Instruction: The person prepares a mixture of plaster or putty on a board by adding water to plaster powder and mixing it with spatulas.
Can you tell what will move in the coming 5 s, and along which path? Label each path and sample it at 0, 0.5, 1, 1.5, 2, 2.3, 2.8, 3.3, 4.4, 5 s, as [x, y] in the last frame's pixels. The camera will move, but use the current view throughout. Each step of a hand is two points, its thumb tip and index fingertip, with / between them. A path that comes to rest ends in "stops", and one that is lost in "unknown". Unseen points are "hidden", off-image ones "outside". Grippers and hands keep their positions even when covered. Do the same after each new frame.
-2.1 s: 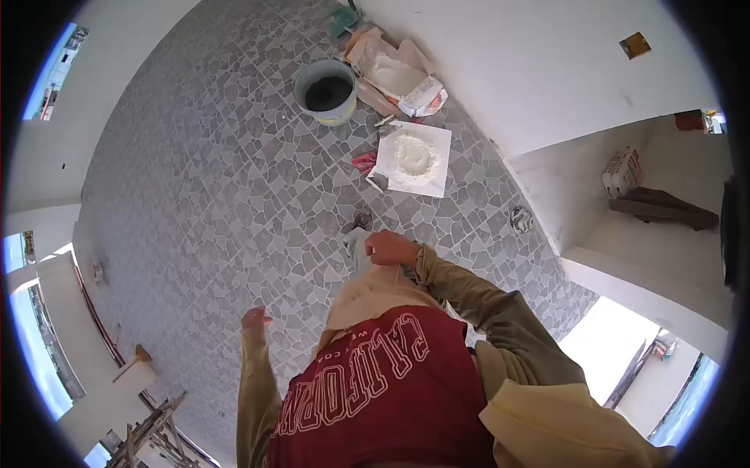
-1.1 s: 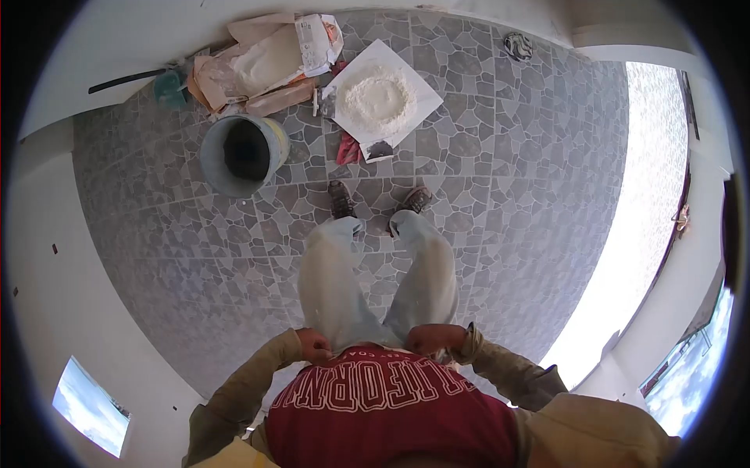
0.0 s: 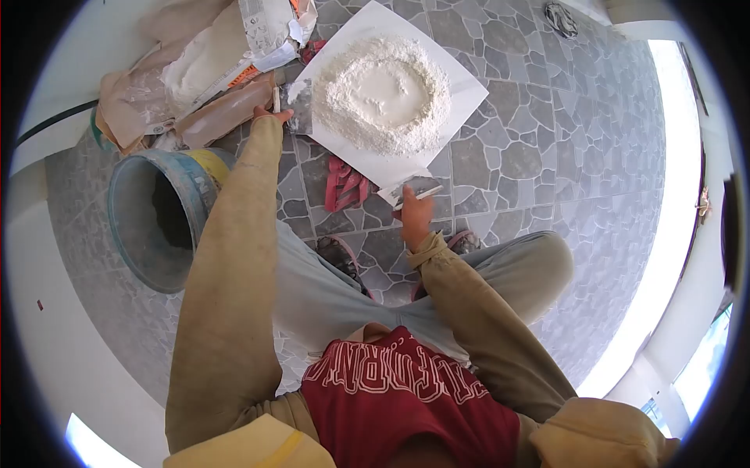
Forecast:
shiny steel scraper: [294, 106] [353, 93] [370, 83] [378, 83] [386, 99] [391, 104] [366, 71] [375, 79] [360, 66] [367, 73]
dark plaster-stained scraper: [410, 188] [407, 81] [418, 86] [421, 93] [420, 96] [428, 85] [402, 106] [403, 96] [401, 100] [403, 105]
left hand: [289, 112]/[264, 107] [341, 92]/[327, 76] [375, 93]/[371, 68] [383, 92]/[383, 92] [382, 104]/[377, 107] [385, 103]/[382, 99] [357, 70]/[373, 72] [354, 75]/[382, 80] [335, 59]/[365, 54] [331, 65]/[378, 67]
right hand: [405, 185]/[405, 185] [412, 87]/[410, 87] [416, 95]/[418, 96] [409, 102]/[411, 104] [404, 106]/[406, 108] [414, 96]/[414, 98] [392, 110]/[396, 109] [396, 104]/[399, 107] [388, 118]/[390, 117] [388, 114]/[396, 118]

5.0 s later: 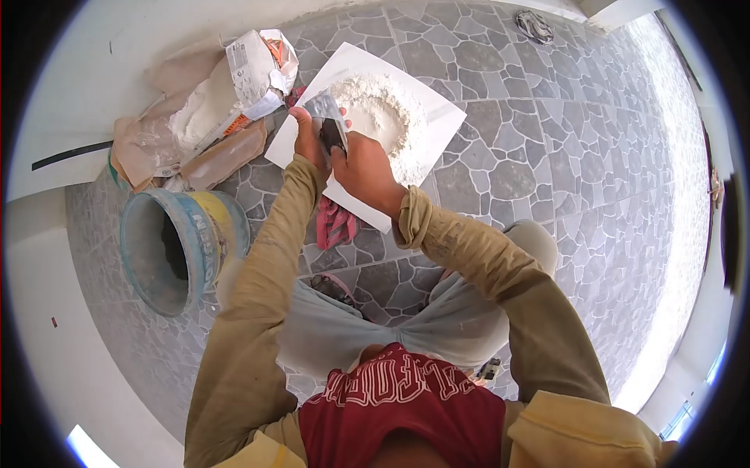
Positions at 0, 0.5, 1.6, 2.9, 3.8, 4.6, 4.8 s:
shiny steel scraper: [323, 113] [326, 121] [335, 110] [304, 112] [325, 118] [333, 131] [333, 129]
dark plaster-stained scraper: [333, 137] [336, 127] [381, 108] [332, 140] [319, 138] [333, 144] [327, 143]
left hand: [287, 111]/[336, 107] [305, 118]/[342, 117] [332, 136]/[344, 126] [258, 106]/[319, 88] [278, 113]/[326, 99] [303, 128]/[344, 122] [302, 128]/[344, 125]
right hand: [336, 148]/[347, 151] [339, 141]/[346, 140] [373, 104]/[367, 109] [337, 145]/[346, 143] [338, 156]/[335, 138] [345, 156]/[346, 150] [342, 155]/[344, 148]

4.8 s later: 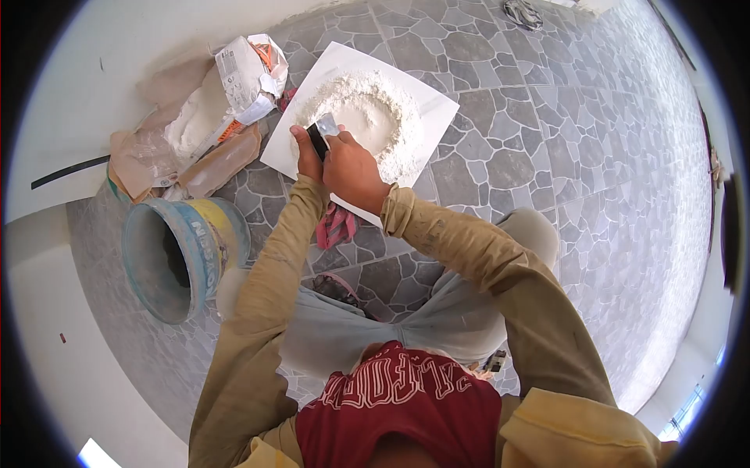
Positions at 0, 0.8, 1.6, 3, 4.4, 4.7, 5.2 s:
shiny steel scraper: [323, 129] [349, 120] [347, 116] [345, 124] [345, 122] [340, 123] [340, 112]
dark plaster-stained scraper: [318, 143] [369, 99] [370, 98] [363, 113] [371, 109] [362, 109] [355, 105]
left hand: [292, 130]/[334, 125] [355, 156]/[354, 133] [356, 161]/[357, 140] [348, 150]/[345, 129] [353, 155]/[350, 137] [343, 148]/[339, 132] [345, 147]/[347, 124]
right hand: [333, 154]/[335, 147] [359, 105]/[353, 100] [366, 102]/[360, 99] [348, 138]/[350, 130] [366, 133]/[360, 111] [361, 107]/[356, 112] [358, 101]/[345, 106]

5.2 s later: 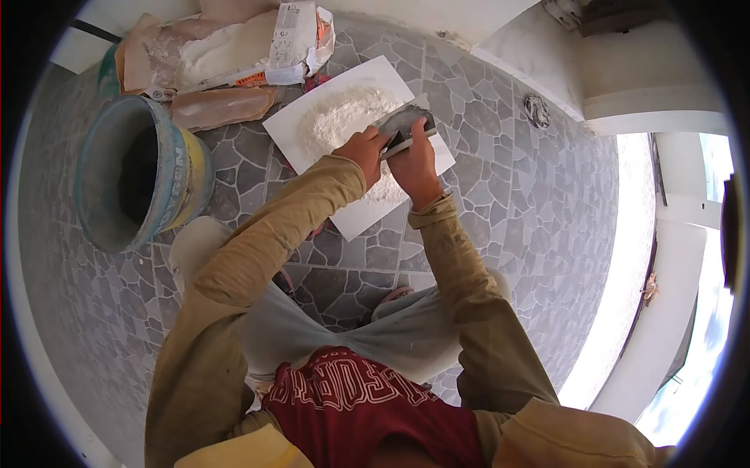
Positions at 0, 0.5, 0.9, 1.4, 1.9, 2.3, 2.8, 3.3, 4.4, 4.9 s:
shiny steel scraper: [386, 124] [382, 120] [372, 134] [375, 142] [380, 133] [368, 131] [375, 124] [374, 137] [379, 136] [369, 130]
dark plaster-stained scraper: [407, 126] [404, 124] [401, 132] [406, 130] [405, 132] [401, 127] [388, 139] [383, 151] [388, 151] [379, 150]
left hand: [374, 156]/[385, 137] [369, 142]/[377, 125] [364, 153]/[371, 134] [364, 155]/[374, 136] [363, 154]/[373, 139] [350, 143]/[354, 126] [380, 128]/[375, 115] [373, 137]/[368, 128] [379, 138]/[375, 130] [376, 134]/[367, 129]
right hand: [413, 125]/[396, 122] [403, 123]/[386, 125] [398, 130]/[394, 133] [412, 125]/[403, 129] [406, 125]/[400, 127] [404, 121]/[398, 123] [388, 137]/[384, 129] [386, 148]/[384, 141] stops

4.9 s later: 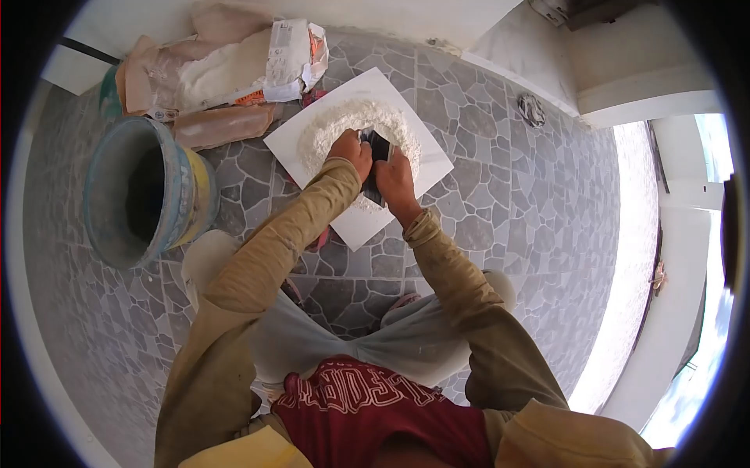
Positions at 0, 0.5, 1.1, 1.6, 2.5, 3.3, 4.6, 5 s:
shiny steel scraper: [366, 143] [361, 139] [347, 141] [344, 128] [332, 110] [396, 133] stops
dark plaster-stained scraper: [377, 161] [374, 161] [391, 149] [402, 145] [472, 101] [422, 131] stops
left hand: [373, 146]/[364, 141] [368, 141]/[359, 136] [352, 127]/[342, 127] [342, 113]/[333, 114] [328, 94]/[324, 87] [384, 175]/[397, 150] [384, 176]/[397, 151] [386, 178]/[398, 156]
right hand: [380, 161]/[377, 153] [381, 159]/[380, 152] [391, 150]/[389, 141] [415, 138]/[424, 118] [477, 107]/[464, 103] [400, 143]/[402, 145] [406, 153]/[414, 134] [406, 153]/[412, 135]

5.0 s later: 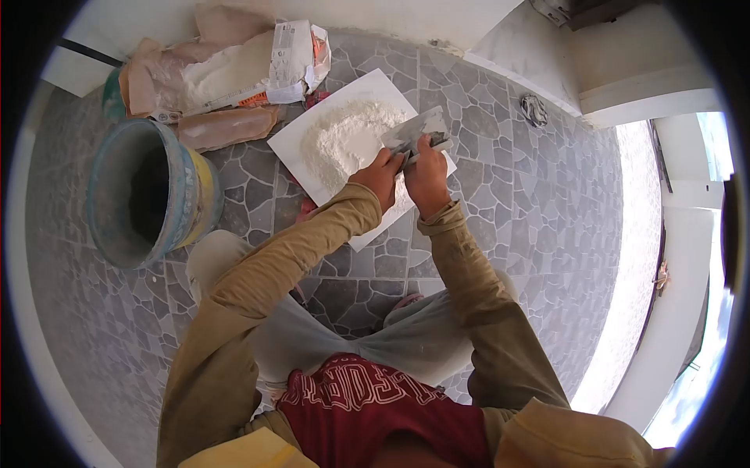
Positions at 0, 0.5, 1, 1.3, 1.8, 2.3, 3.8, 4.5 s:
dark plaster-stained scraper: [424, 136] [418, 136] [419, 139] [428, 126] [426, 133] [421, 130] [419, 137] [407, 139]
left hand: [389, 179]/[400, 158] [388, 166]/[397, 144] [389, 165]/[395, 144] [391, 169]/[401, 141] [382, 169]/[389, 145] [386, 167]/[394, 146] [389, 159]/[388, 143] [377, 146]/[382, 129]
right hand: [409, 154]/[415, 136] [403, 142]/[402, 135] [410, 143]/[400, 140] [421, 130]/[405, 139] [418, 137]/[402, 147] [409, 137]/[396, 149] [412, 140]/[398, 146] [391, 158]/[390, 158]

